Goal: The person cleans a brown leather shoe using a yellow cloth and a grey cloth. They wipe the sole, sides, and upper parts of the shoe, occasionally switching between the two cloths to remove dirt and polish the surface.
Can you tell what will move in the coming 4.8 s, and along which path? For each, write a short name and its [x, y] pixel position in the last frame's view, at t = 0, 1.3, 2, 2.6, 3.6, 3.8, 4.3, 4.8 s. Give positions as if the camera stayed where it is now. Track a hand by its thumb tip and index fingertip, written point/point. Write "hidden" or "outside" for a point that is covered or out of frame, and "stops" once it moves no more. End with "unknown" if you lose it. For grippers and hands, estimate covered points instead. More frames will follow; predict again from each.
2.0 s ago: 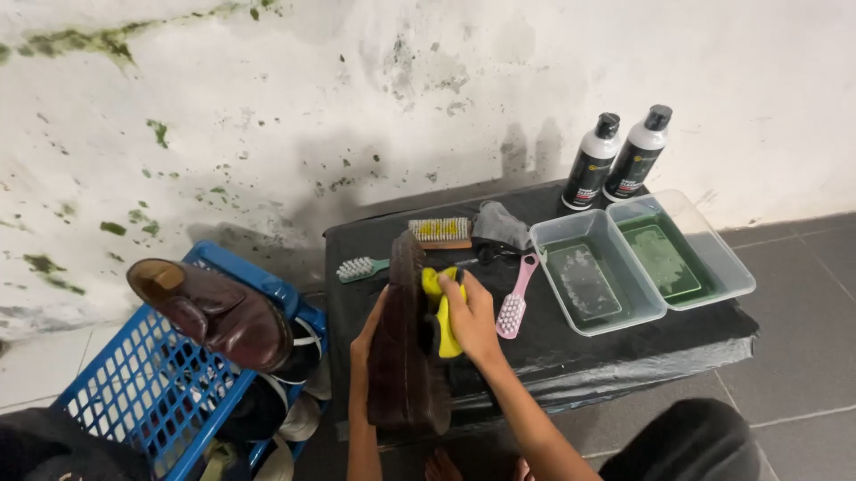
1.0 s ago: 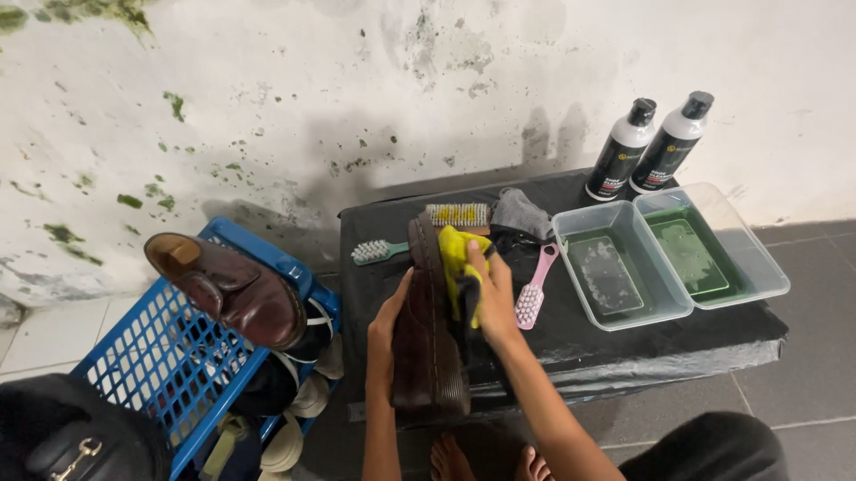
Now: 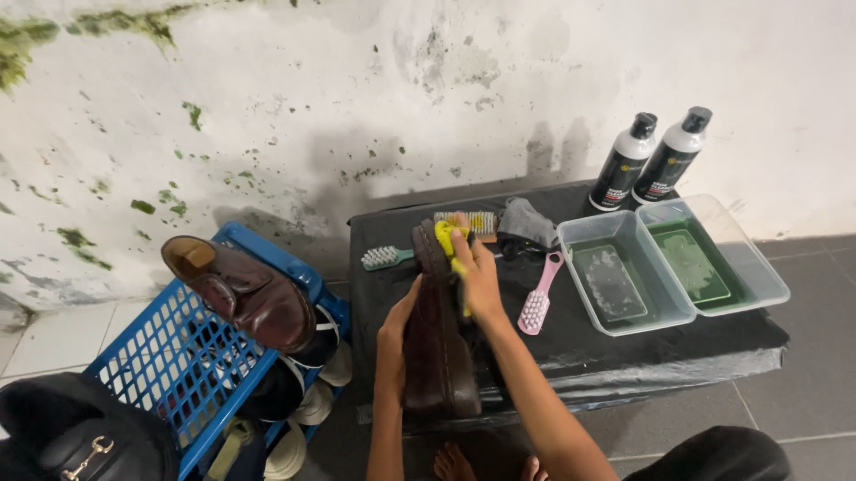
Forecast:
yellow and grey cloth: [452, 249] [475, 286] [463, 275] [468, 291] [474, 305] [475, 310] [472, 302] [478, 323]
right hand: [459, 238]/[455, 228] [481, 248]/[466, 251] [463, 249]/[450, 242] [455, 261]/[452, 253] [466, 262]/[457, 272] [452, 275]/[449, 267] [463, 267]/[458, 258] [457, 290]/[455, 278]

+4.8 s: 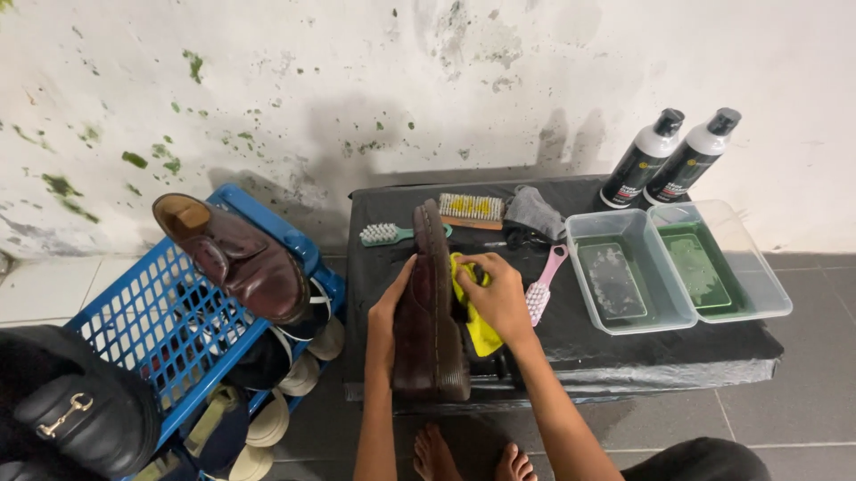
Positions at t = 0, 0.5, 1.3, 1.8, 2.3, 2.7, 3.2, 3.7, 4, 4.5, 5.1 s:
yellow and grey cloth: [476, 310] [511, 259] [460, 278] [465, 246] [479, 288] [491, 254] [463, 253] [468, 267] [499, 263] [468, 248] [471, 290]
right hand: [458, 275]/[456, 264] [565, 228]/[553, 226] [445, 266]/[454, 257] [482, 253]/[466, 195] [492, 309]/[469, 261] [489, 253]/[504, 225] [459, 265]/[477, 213] [466, 286]/[457, 250] [509, 236]/[524, 223] [459, 221]/[487, 185] [463, 264]/[456, 269]

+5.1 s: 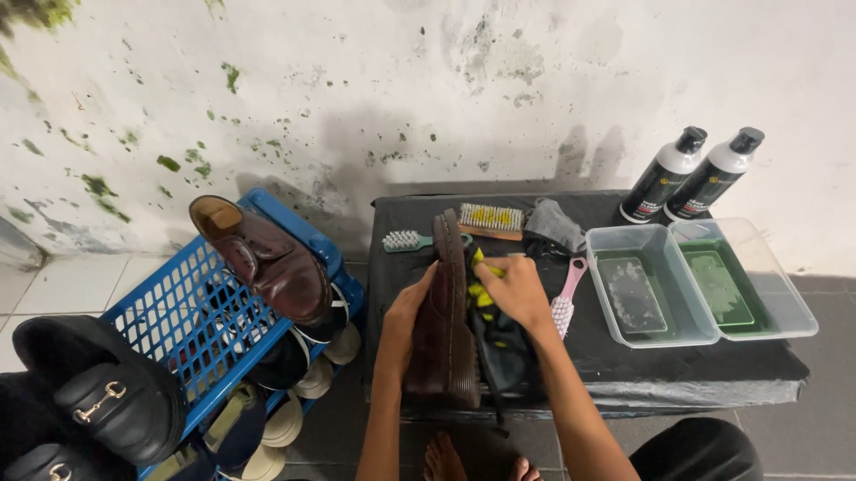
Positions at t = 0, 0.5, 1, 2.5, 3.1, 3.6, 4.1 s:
yellow and grey cloth: [488, 297] [503, 252] [501, 265] [524, 272] [525, 272] [496, 278] [494, 269]
right hand: [480, 271]/[474, 276] [500, 226]/[541, 180] [521, 215]/[518, 221] [481, 274]/[477, 254] [481, 275]/[474, 259] [496, 267]/[491, 258] [509, 263]/[514, 229]

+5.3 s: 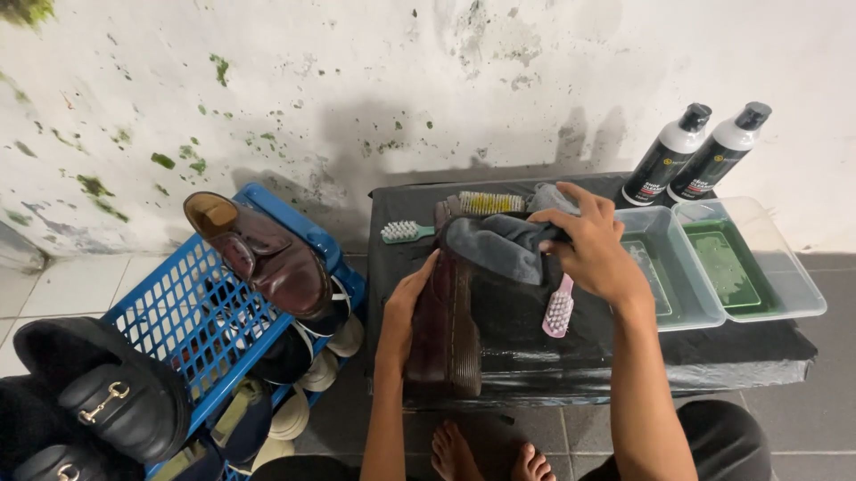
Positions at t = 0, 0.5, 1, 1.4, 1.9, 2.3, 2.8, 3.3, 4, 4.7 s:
yellow and grey cloth: [498, 250] [553, 234] [477, 264] [478, 281] [478, 241] [474, 279] [482, 253] [479, 316] [466, 294] [457, 242]
right hand: [543, 243]/[534, 218] [594, 207]/[575, 189] [466, 270]/[478, 217] [469, 268]/[469, 246] [478, 215]/[469, 202] [474, 266]/[468, 243] [484, 229]/[480, 212] [476, 311]/[466, 288] [463, 289]/[457, 296] [447, 248]/[450, 238]

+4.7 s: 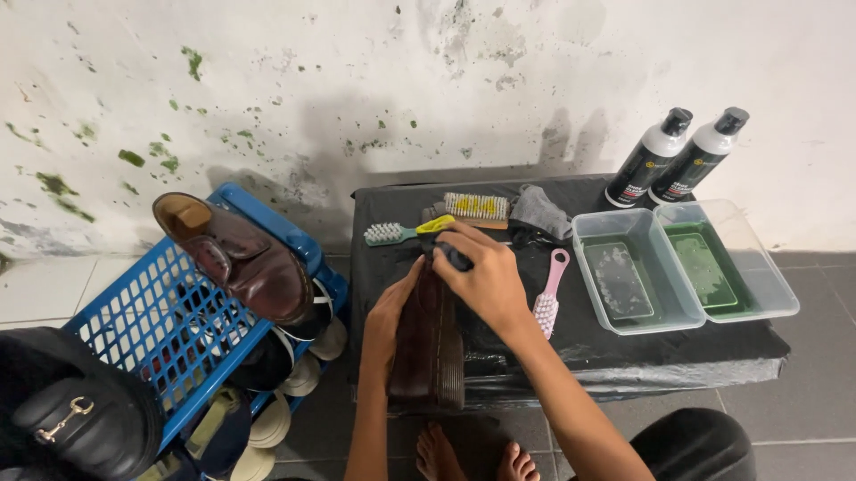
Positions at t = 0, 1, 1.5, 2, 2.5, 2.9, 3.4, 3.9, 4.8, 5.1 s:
yellow and grey cloth: [445, 243] [426, 195] [434, 229] [435, 266] [446, 207] [449, 238] [479, 251] [426, 240] stops
right hand: [436, 249]/[438, 239] [417, 195]/[423, 195] [421, 234]/[428, 234] [426, 276]/[429, 271] [437, 191]/[441, 191] [425, 227]/[424, 225] [474, 203]/[474, 211] [398, 234]/[427, 210] [414, 257]/[431, 220] [416, 266]/[429, 224]

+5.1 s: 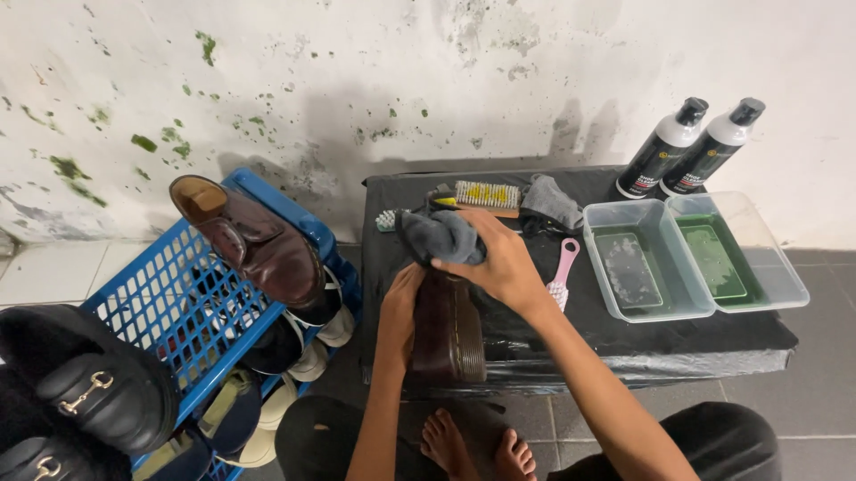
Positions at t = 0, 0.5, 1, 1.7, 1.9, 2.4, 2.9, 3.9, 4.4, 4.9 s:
yellow and grey cloth: [440, 234] [450, 255] [448, 254] [437, 199] [444, 197] [445, 189] [445, 193] [478, 193] [464, 203] [462, 195]
left hand: [420, 282]/[427, 257] [413, 283]/[424, 259] [411, 280]/[422, 257] [431, 289]/[433, 247] [431, 293]/[429, 242] [398, 299]/[409, 242] [428, 241]/[425, 217] [445, 239]/[435, 210] [477, 261]/[427, 222] [477, 262]/[434, 231]
right hand: [432, 253]/[445, 213] [450, 293]/[446, 223] [445, 277]/[451, 242] [442, 220]/[452, 184] [438, 214]/[457, 189] [444, 202]/[448, 154] [446, 203]/[444, 174] [487, 205]/[480, 178] [464, 214]/[460, 184] [463, 202]/[460, 178]

